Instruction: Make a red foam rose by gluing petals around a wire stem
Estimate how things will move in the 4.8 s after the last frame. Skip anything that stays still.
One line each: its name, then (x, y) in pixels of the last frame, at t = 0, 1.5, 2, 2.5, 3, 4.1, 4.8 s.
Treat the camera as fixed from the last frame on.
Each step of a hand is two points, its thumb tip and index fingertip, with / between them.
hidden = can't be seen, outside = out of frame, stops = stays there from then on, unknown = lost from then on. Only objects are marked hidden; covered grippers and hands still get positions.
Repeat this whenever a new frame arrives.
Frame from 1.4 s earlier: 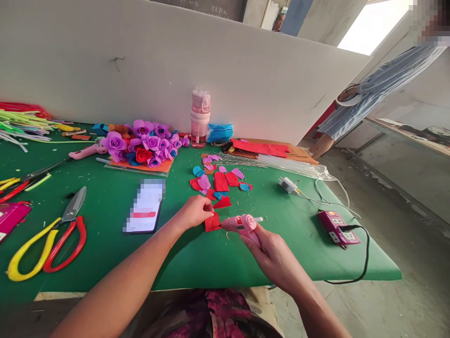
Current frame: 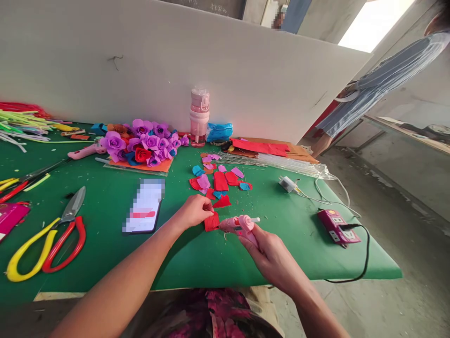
pink hot glue gun: (240, 224) (243, 222) (236, 224) (250, 224) (272, 211) (269, 209) (269, 209)
red foam rose on wire stem: (221, 202) (222, 202) (222, 202) (222, 202) (219, 189) (204, 172) (208, 163)
red foam petal: (211, 222) (211, 222) (211, 222) (212, 222) (218, 218) (205, 196) (227, 178)
left hand: (210, 213)/(211, 215) (212, 213)/(212, 215) (212, 213)/(212, 216) (212, 213)/(211, 216) (222, 208)/(215, 206) (208, 188)/(202, 189) (211, 175)/(207, 179)
right hand: (242, 236)/(240, 237) (244, 234)/(241, 237) (237, 236)/(236, 239) (249, 235)/(246, 237) (274, 216)/(273, 224) (210, 188)/(207, 193) (233, 172)/(229, 177)

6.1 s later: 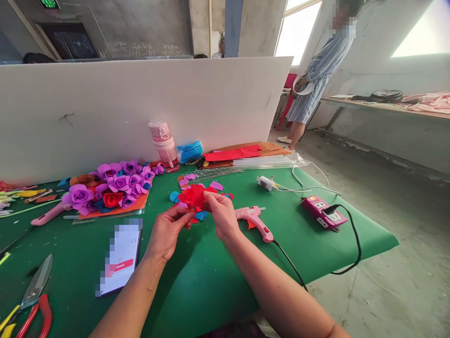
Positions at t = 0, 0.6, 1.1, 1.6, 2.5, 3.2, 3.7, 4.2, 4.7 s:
red foam petal: (198, 195) (197, 195) (197, 195) (197, 195) (193, 195) (193, 195) (190, 196) (185, 197) hidden
left hand: (197, 214)/(193, 213) (196, 213)/(193, 211) (196, 214)/(193, 212) (197, 214)/(193, 211) (194, 213)/(192, 213) (194, 213)/(192, 215) (193, 213)/(191, 214) (192, 211)/(192, 213) (175, 205)/(179, 206)
right hand: (204, 192)/(200, 203) (204, 191)/(203, 206) (204, 191)/(205, 207) (204, 192)/(204, 208) (199, 194)/(193, 204) (198, 196)/(195, 209) (200, 194)/(192, 205) (182, 211)/(184, 204) (184, 210)/(184, 203)

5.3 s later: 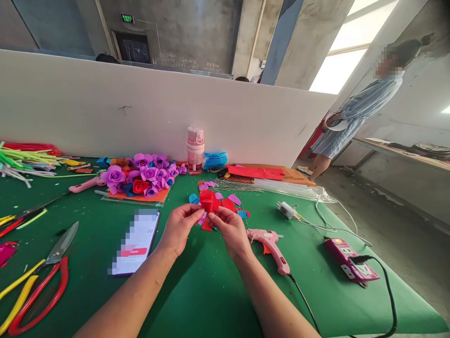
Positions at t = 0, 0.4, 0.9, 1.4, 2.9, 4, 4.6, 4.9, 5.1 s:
pink hot glue gun: (269, 241) (269, 241) (269, 241) (269, 241) (269, 241) (268, 242) (272, 221) (246, 214) (237, 218)
red foam rose on wire stem: (208, 201) (210, 200) (208, 200) (204, 200) (201, 198) stops
left hand: (207, 211)/(205, 211) (207, 209)/(207, 208) (209, 212)/(214, 207) (210, 214)/(211, 214) (207, 209)/(204, 209) stops
right hand: (209, 215)/(208, 210) (210, 213)/(212, 210) (208, 215)/(209, 216) (207, 215)/(211, 218) (208, 216)/(204, 204) (278, 238)/(282, 249) (270, 232)/(264, 234) (244, 231)/(241, 239) (233, 233)/(237, 245)

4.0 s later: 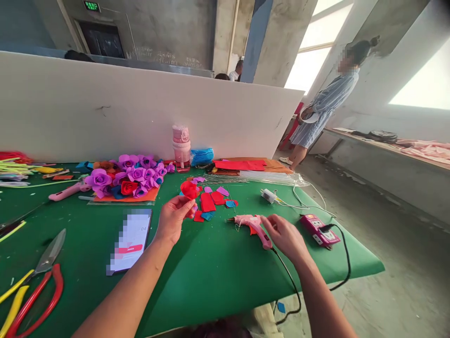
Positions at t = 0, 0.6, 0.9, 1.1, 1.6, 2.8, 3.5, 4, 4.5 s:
pink hot glue gun: (254, 224) (253, 205) (230, 202) (222, 206) (220, 205) (226, 203) (220, 208) stops
right hand: (261, 219)/(265, 228) (252, 213)/(248, 216) (230, 214)/(229, 222) (221, 217)/(225, 228) (219, 217)/(222, 226) (227, 212)/(222, 222) (219, 220)/(218, 228) stops

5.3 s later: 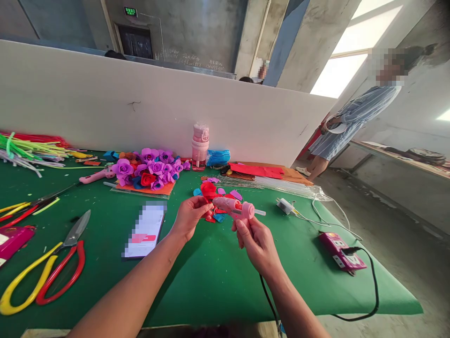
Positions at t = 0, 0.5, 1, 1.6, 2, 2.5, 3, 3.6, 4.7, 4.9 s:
pink hot glue gun: (239, 209) (239, 210) (266, 215) (282, 231) stops
right hand: (237, 221)/(234, 231) (237, 221)/(234, 232) (270, 219)/(261, 221) (283, 232)/(283, 237) (259, 197)/(253, 202) (201, 206)/(208, 192) (206, 203)/(209, 196) (211, 201)/(210, 196) (220, 196)/(209, 193) (217, 198)/(207, 194)

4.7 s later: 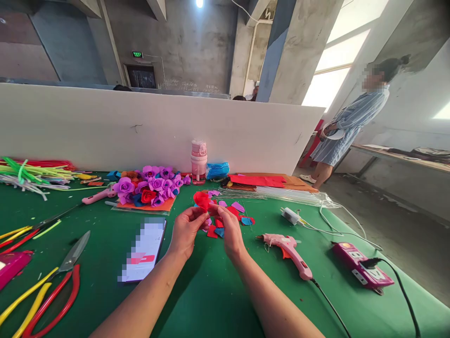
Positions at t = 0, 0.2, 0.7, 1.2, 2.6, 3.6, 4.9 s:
right hand: (219, 208)/(208, 206) (216, 211)/(206, 207) (206, 218)/(203, 204) (219, 206)/(215, 208) (219, 206)/(212, 212) (210, 213)/(211, 209) (218, 207)/(214, 209)

